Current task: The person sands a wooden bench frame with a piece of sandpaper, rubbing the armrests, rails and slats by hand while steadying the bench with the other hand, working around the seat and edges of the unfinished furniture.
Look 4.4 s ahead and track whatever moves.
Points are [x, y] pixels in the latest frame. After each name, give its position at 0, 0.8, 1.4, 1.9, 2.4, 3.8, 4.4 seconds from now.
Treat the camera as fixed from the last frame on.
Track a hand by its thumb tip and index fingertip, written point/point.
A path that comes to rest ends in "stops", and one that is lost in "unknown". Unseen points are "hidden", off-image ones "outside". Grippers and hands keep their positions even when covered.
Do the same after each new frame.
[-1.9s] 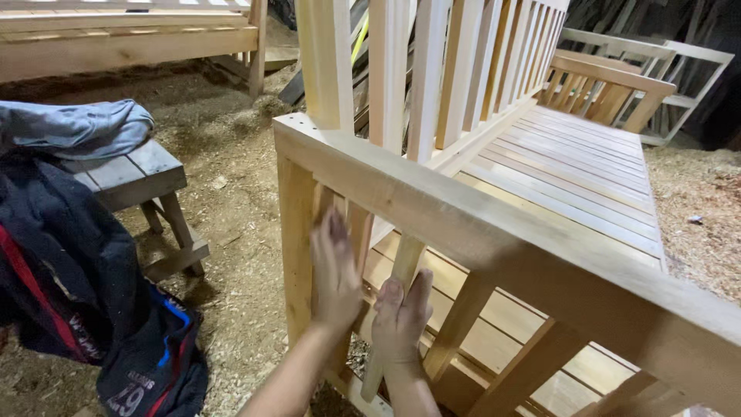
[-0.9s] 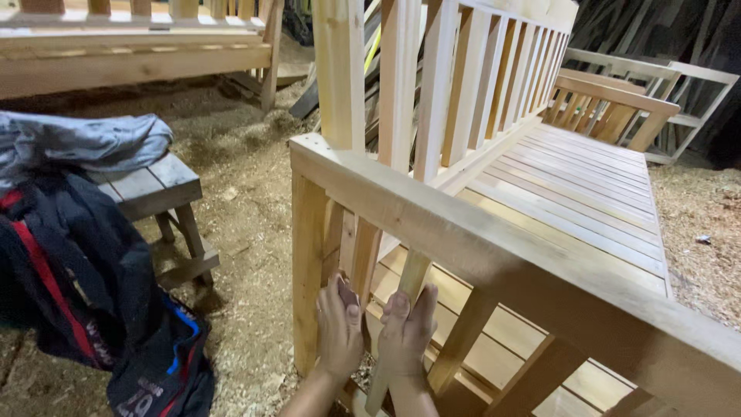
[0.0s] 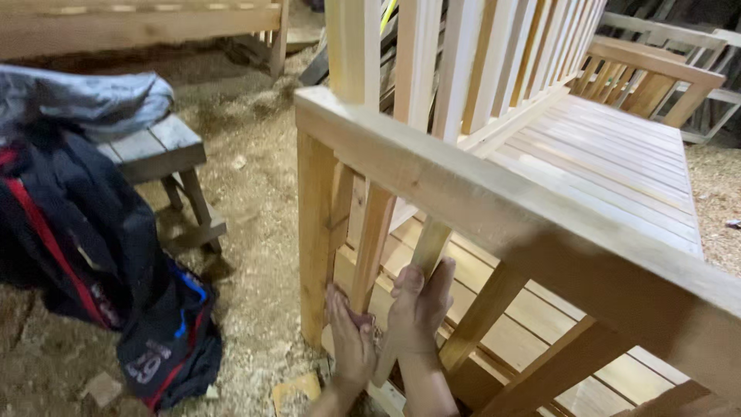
maroon sandpaper piece: [360, 321] [356, 330] [362, 309] [325, 224] [317, 252] [314, 261] [216, 189]
left hand: [366, 318]/[338, 283] [362, 330]/[333, 298] [368, 312]/[339, 272] [319, 209]/[321, 208] [322, 243]/[290, 226] [337, 265]/[310, 235] [242, 180]/[218, 185]
right hand: [414, 262]/[421, 262] [425, 265]/[424, 264] [431, 271]/[429, 264] [438, 263]/[434, 260] [444, 272]/[437, 269] [427, 257]/[420, 258] [407, 253]/[409, 252]

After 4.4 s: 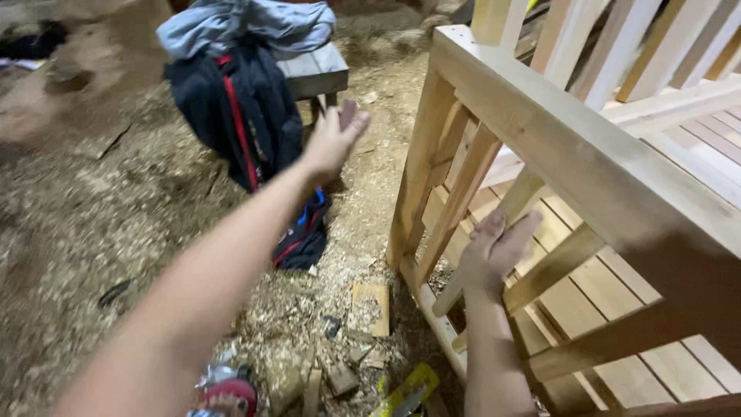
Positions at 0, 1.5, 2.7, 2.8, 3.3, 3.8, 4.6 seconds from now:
maroon sandpaper piece: [347, 115] [438, 164] [465, 142] [453, 153] [461, 110] [466, 119] [451, 142]
left hand: [370, 110]/[350, 112] [439, 165]/[433, 129] [464, 151]/[435, 112] [452, 157]/[427, 116] [461, 118]/[438, 79] [461, 132]/[438, 95] [453, 139]/[436, 103]
right hand: [501, 213]/[504, 214] [456, 229]/[531, 234] [485, 186]/[491, 178] [471, 193]/[498, 184] [489, 91]/[541, 72] [492, 91]/[536, 80] [586, 153]/[611, 130]

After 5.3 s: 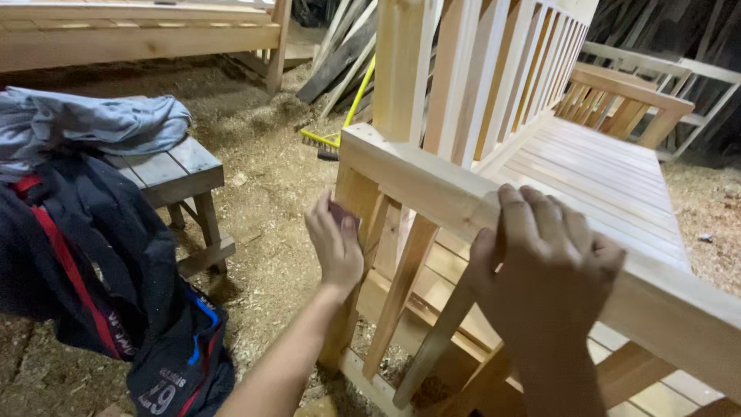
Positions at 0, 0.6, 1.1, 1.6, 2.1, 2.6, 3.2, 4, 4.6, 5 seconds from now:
maroon sandpaper piece: [344, 217] [327, 331] [416, 156] [432, 201] [676, 326] outside outside [630, 326] [588, 291] [457, 215]
left hand: [348, 209]/[327, 181] [333, 312]/[320, 309] [431, 166]/[434, 174] [433, 154]/[437, 150] [519, 211]/[499, 232] [509, 196]/[470, 228] [503, 188]/[455, 227] [498, 168]/[475, 215] [332, 126]/[355, 138] [332, 136]/[361, 152]
right hand: [501, 217]/[514, 196] [516, 230]/[534, 216] [435, 222]/[436, 128] [446, 243]/[436, 201] [595, 357]/[598, 312] outside/[696, 363] outside [551, 377]/[564, 304] [523, 350]/[525, 267] [430, 289]/[423, 203]

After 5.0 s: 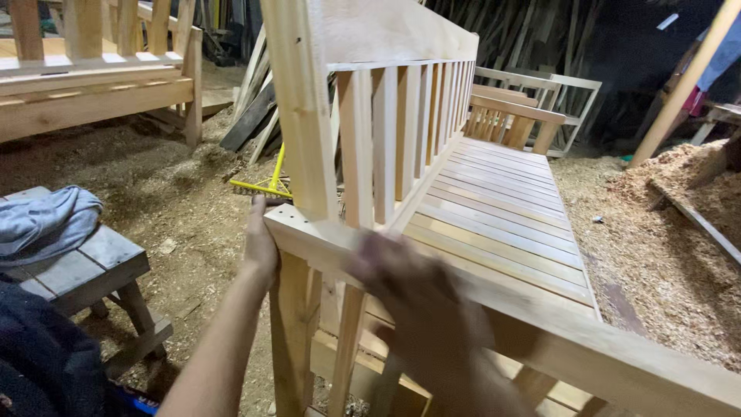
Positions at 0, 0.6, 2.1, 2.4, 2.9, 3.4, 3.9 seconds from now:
maroon sandpaper piece: [388, 261] [394, 268] [333, 226] [313, 205] [349, 227] [358, 238] [368, 233]
left hand: [260, 198]/[292, 206] [275, 215]/[311, 213] [274, 208]/[315, 201] [273, 211]/[306, 199] [274, 212]/[314, 206] [277, 207]/[318, 199] [275, 205]/[309, 206]
right hand: [376, 334]/[355, 257] [365, 330]/[357, 263] [310, 249]/[287, 218] [306, 245]/[282, 212] [331, 238]/[303, 223] [323, 245]/[302, 221] [350, 257]/[326, 236]

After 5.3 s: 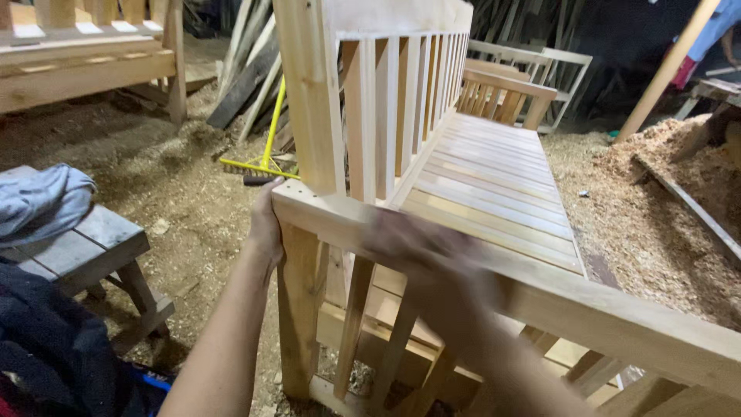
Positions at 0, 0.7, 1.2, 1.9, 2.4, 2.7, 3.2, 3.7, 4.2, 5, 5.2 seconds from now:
maroon sandpaper piece: [423, 240] [571, 296] [405, 238] [530, 282] [415, 242] [703, 347] [681, 342] [551, 292] [464, 255] [623, 315] [575, 297]
left hand: [278, 178]/[309, 182] [272, 184]/[300, 183] [260, 184]/[288, 180] [345, 216]/[340, 216] [370, 174]/[365, 209] [378, 186]/[377, 206] [383, 181]/[382, 197] [378, 168]/[367, 210] [373, 174]/[364, 209] [380, 180]/[372, 214] [386, 183]/[376, 211]
right hand: [412, 255]/[367, 237] [535, 307]/[501, 290] [385, 262]/[349, 222] [487, 293]/[462, 269] [395, 249]/[369, 232] [636, 342]/[598, 321] [633, 357]/[606, 329] [522, 306]/[490, 274] [448, 250]/[410, 244] [590, 324]/[542, 295] [567, 304]/[501, 274]

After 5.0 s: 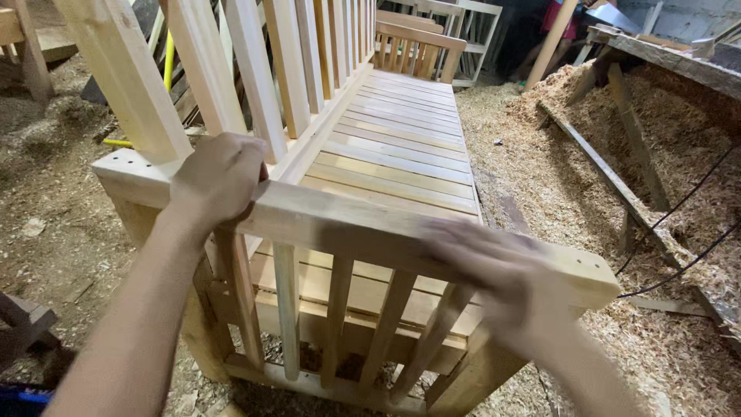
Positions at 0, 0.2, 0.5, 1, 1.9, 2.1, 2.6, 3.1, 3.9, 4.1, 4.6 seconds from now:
maroon sandpaper piece: [486, 244] [446, 235] [354, 222] [360, 248] [286, 211] [278, 205] [304, 217] [302, 215] [299, 212] [320, 223] [343, 222]
left hand: [259, 144]/[261, 181] [264, 146]/[264, 178] [266, 156]/[264, 193] [274, 174]/[285, 194] [217, 155]/[257, 143] [217, 154]/[255, 139] [215, 155]/[249, 148] [218, 162]/[246, 151] [233, 157]/[259, 156] [240, 164]/[262, 161] [292, 181]/[308, 170]
right hand: [463, 257]/[420, 237] [443, 243]/[379, 223] [348, 240]/[298, 213] [328, 271]/[343, 230] [253, 244]/[259, 202] [236, 237]/[239, 189] [257, 247]/[241, 196] [248, 260]/[257, 226] [256, 261]/[272, 222] [275, 273]/[268, 185] [293, 258]/[296, 196]

